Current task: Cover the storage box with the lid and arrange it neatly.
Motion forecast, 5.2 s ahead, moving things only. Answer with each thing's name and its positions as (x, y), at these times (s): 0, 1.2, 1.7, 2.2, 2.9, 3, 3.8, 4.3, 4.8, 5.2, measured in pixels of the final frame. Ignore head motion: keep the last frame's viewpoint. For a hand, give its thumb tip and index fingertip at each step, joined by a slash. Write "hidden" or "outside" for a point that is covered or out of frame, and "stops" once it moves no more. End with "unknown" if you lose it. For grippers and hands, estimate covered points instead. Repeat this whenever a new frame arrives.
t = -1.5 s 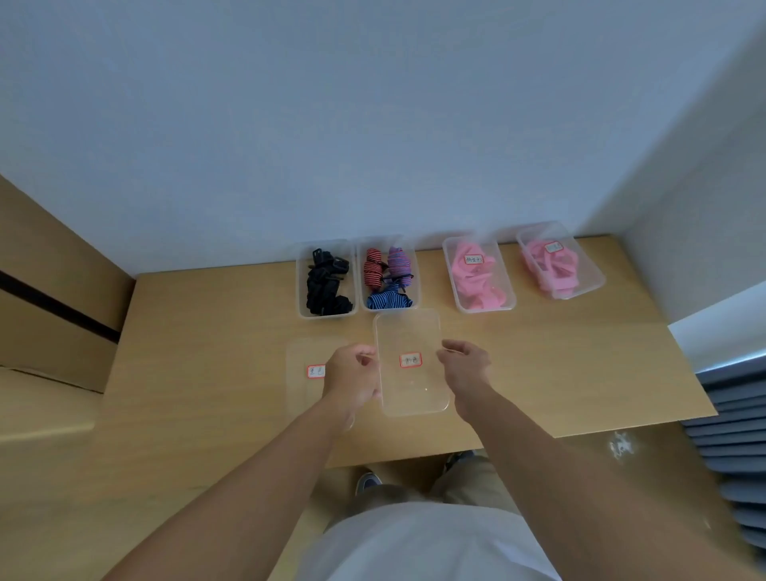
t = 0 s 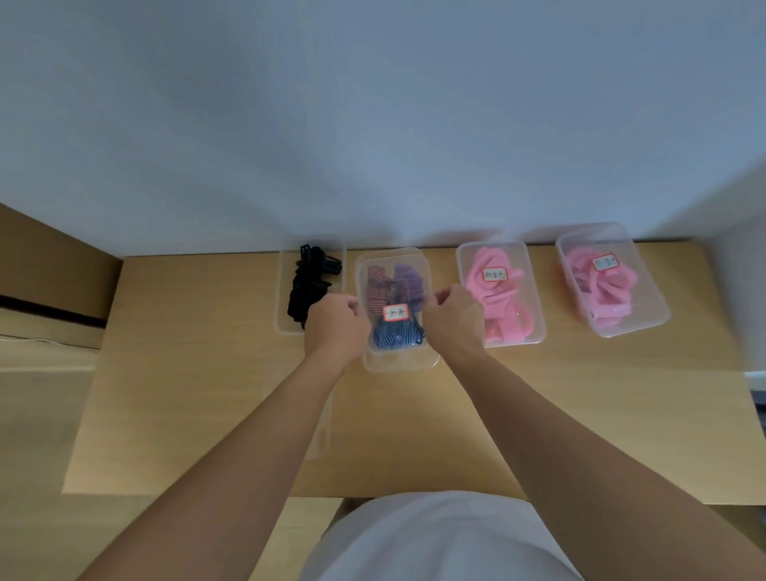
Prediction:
clear box of colorful cords: (395, 300) (398, 301) (398, 302) (400, 310) stops
left hand: (355, 303)/(361, 312) (372, 276)/(358, 253) (398, 297)/(369, 257) (394, 302)/(361, 255) (421, 337)/(356, 270) (429, 346)/(355, 269) (421, 341)/(358, 284) (402, 330)/(366, 291) stops
right hand: (438, 294)/(434, 301) (392, 285)/(409, 246) (390, 281)/(400, 251) (395, 290)/(399, 259) (428, 283)/(427, 294) (428, 282)/(431, 283) (417, 311)/(427, 277) (413, 331)/(418, 292) (412, 336)/(431, 299) (415, 341)/(433, 299)

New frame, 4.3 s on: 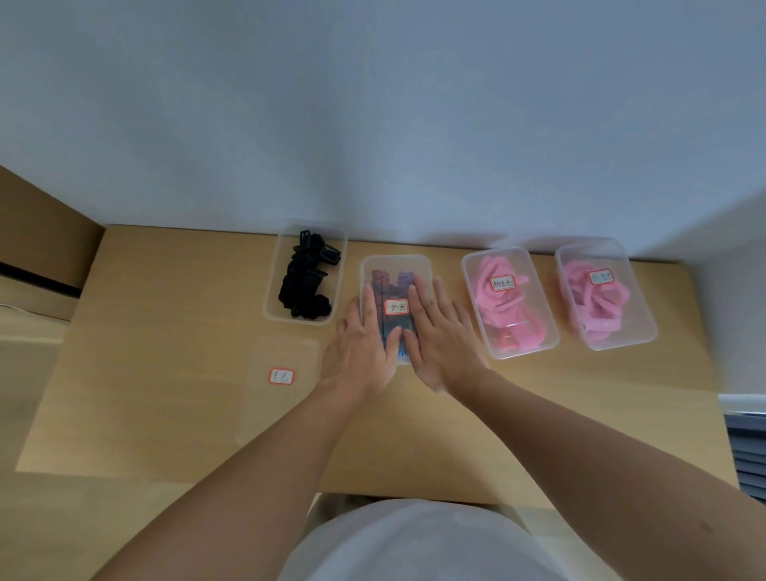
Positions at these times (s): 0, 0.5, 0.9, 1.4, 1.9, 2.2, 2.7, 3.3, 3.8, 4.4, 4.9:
clear plastic lid with label: (397, 308) (399, 308) (400, 308) (402, 288) stops
clear plastic lid with label: (279, 391) (279, 391) (279, 391) (279, 391) (279, 391) (279, 391) (279, 407) (294, 377) (314, 300) (309, 273) (306, 306)
clear box of colorful cords: (397, 310) (399, 311) (400, 310) (402, 291) stops
clear box of black cords: (308, 274) (308, 274) (308, 274) (308, 274) (308, 274) (308, 274) (308, 274) (308, 274) (308, 274) (308, 274) (299, 307)
left hand: (398, 326)/(364, 283) (400, 327)/(368, 282) (403, 327)/(370, 281) (407, 305)/(374, 260) (375, 316)/(376, 309) (222, 345)/(236, 376) (226, 432)/(232, 436) (231, 404)/(236, 405) (261, 344)/(260, 301) (256, 307)/(271, 287) (258, 343)/(259, 333)
right hand: (409, 328)/(417, 289) (407, 332)/(428, 298) (410, 338)/(431, 298) (410, 317)/(428, 282) (415, 315)/(431, 299) (388, 360)/(382, 367) (304, 416)/(312, 414) (306, 418)/(319, 403) (348, 345)/(354, 317) (345, 304)/(347, 284) (334, 335)/(341, 311)

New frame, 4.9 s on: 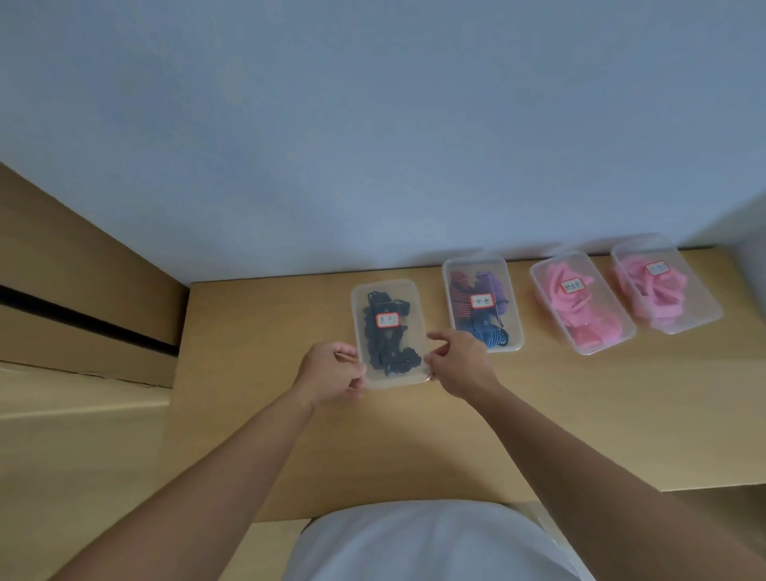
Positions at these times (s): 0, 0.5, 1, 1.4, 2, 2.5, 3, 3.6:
clear plastic lid with label: (390, 333) (390, 329) (390, 330) (391, 330) (389, 330) (388, 331) (398, 310) (410, 302)
clear box of black cords: (390, 334) (389, 331) (390, 332) (389, 332) (387, 331) (388, 331) (398, 311) (414, 304)
left hand: (361, 372)/(358, 363) (366, 354)/(341, 308) (385, 386)/(356, 288) (375, 383)/(362, 286) (404, 382)/(365, 287) (408, 378)/(360, 310) (419, 354)/(371, 288) (452, 341)/(393, 284)
right hand: (431, 355)/(430, 333) (415, 349)/(419, 322) (396, 370)/(408, 300) (366, 353)/(391, 296) (374, 320)/(389, 285) (374, 320)/(392, 282) (410, 307)/(433, 272) (437, 312)/(454, 277)

